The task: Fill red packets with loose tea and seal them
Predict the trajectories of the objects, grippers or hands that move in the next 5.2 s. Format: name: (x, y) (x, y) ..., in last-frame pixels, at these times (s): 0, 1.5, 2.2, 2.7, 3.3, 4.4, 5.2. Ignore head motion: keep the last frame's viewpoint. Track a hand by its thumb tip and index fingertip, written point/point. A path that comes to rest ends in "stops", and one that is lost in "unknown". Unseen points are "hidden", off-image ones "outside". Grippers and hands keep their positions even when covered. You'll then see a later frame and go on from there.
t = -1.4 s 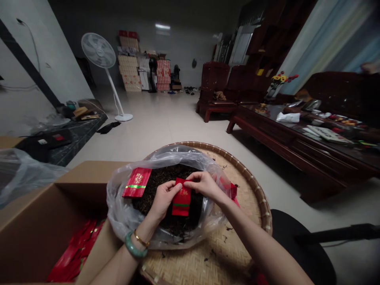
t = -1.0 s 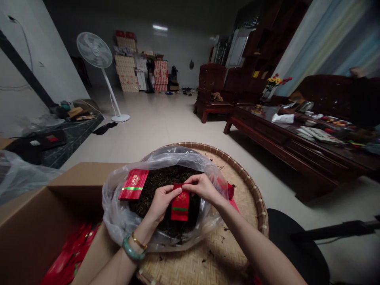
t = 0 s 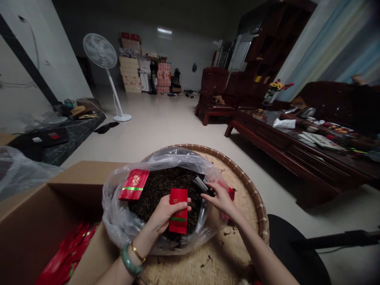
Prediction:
red tea packet with green stripe: (179, 211) (182, 202) (182, 200) (183, 199) (186, 213) hidden hidden
black corded heat sealer: (211, 196) (203, 191) (202, 188) (213, 196) (213, 199) stops
left hand: (188, 203)/(186, 198) (191, 202)/(188, 200) (191, 200)/(188, 199) (191, 203)/(188, 196) (187, 190)/(187, 197) (139, 182)/(135, 177) (134, 184)/(137, 184)
right hand: (202, 195)/(202, 184) (195, 193)/(195, 183) (196, 189)/(194, 184) (202, 193)/(202, 185) (190, 193)/(190, 199) (196, 188)/(194, 187) (199, 205)/(196, 201)

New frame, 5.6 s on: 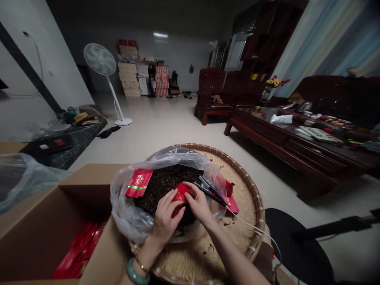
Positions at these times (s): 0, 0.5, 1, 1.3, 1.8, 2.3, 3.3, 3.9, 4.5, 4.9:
red tea packet with green stripe: (180, 197) (179, 203) (179, 209) (180, 209) (180, 210) (181, 201) (175, 195) (158, 188) (159, 186) (160, 185)
left hand: (180, 206)/(182, 201) (178, 202)/(177, 197) (176, 209)/(177, 202) (174, 211)/(175, 206) (174, 209)/(177, 207) (173, 201)/(176, 196) (172, 203)/(175, 190) (159, 192)/(156, 183) (161, 191)/(155, 176) (157, 186)/(161, 179)
right hand: (184, 193)/(182, 183) (188, 196)/(183, 186) (188, 193)/(186, 196) (190, 196)/(186, 194) (187, 197)/(184, 199) (182, 203)/(178, 202) (179, 189)/(173, 197) (178, 189)/(174, 177) (177, 196)/(172, 188) (187, 175)/(179, 178)

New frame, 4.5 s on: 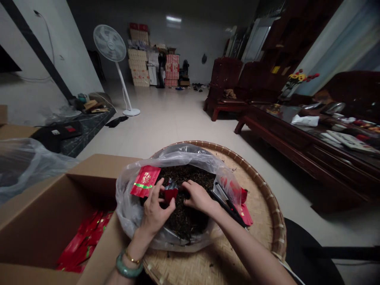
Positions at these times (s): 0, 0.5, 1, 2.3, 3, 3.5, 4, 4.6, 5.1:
red tea packet with green stripe: (170, 194) (170, 194) (171, 196) (191, 195) (193, 194) (192, 195) (192, 197) (194, 195) (190, 200)
left hand: (170, 197)/(164, 179) (166, 191)/(170, 182) (168, 193)/(170, 192) (191, 189)/(190, 189) (193, 191)/(191, 190) (191, 192)/(190, 192) (191, 195)/(190, 192) (191, 196)/(191, 195) (189, 201)/(188, 203)
right hand: (186, 201)/(181, 191) (199, 179)/(190, 182) (200, 179)/(193, 180) (198, 188)/(189, 184) (197, 188)/(188, 184) (201, 180)/(192, 179) (194, 196)/(192, 196) (196, 198)/(194, 195) (200, 197)/(199, 199)

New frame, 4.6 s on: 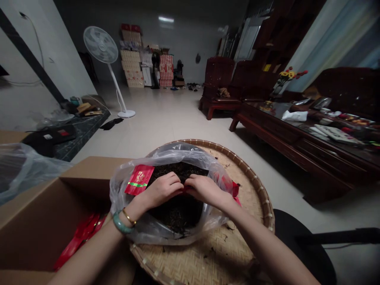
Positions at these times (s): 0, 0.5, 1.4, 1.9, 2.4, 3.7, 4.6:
red tea packet with green stripe: (185, 190) (182, 195) hidden hidden hidden (179, 205) (187, 209)
left hand: (182, 190)/(182, 190) (180, 195)/(180, 198) (179, 191)/(181, 193) (181, 192)/(182, 194) (179, 188)/(180, 189) (176, 204)/(179, 205) (186, 192)/(184, 186)
right hand: (188, 193)/(186, 190) (190, 191)/(190, 193) (192, 177)/(191, 179) (187, 184)/(187, 185) (189, 174)/(189, 177) (178, 212)/(179, 206) (185, 193)/(191, 194)

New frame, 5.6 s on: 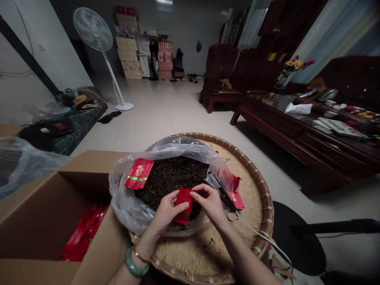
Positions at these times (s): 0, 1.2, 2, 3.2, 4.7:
red tea packet with green stripe: (183, 206) (180, 206) (176, 205) (174, 203) (183, 196)
left hand: (190, 204)/(188, 194) (185, 209)/(187, 199) (188, 209)/(186, 204) (185, 206)/(182, 203) (179, 194)/(176, 200)
right hand: (190, 193)/(191, 193) (188, 205)/(190, 207) (188, 192)/(191, 195) (187, 199)/(184, 196) (192, 190)/(192, 192)

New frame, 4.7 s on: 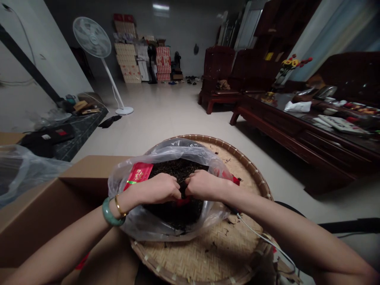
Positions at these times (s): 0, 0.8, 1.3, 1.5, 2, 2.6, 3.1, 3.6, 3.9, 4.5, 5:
red tea packet with green stripe: (182, 199) (180, 196) (183, 199) (183, 200) (182, 211) (179, 220) (182, 214) (180, 211) (182, 212) (185, 217) (185, 212)
black corded heat sealer: (229, 206) (229, 206) (229, 206) (229, 206) (229, 206) (229, 206) (229, 206) (214, 190) (203, 199) (193, 194) (193, 192)
left hand: (178, 198)/(175, 205) (177, 202)/(174, 200) (178, 192)/(178, 176) (180, 193)/(178, 183) (182, 198)/(179, 199) (185, 203)/(182, 206) (193, 209)/(191, 204) (190, 203)/(189, 200) (192, 208)/(191, 204) (196, 213)/(193, 212) (195, 209)/(192, 208)
right hand: (191, 194)/(192, 196) (186, 199)/(188, 194) (186, 193)/(190, 178) (187, 195)/(192, 185) (186, 199)/(189, 196) (182, 202)/(184, 204) (187, 196)/(188, 196) (211, 192)/(212, 181) (204, 208)/(198, 192) (193, 201)/(189, 193) (191, 198)/(187, 191)

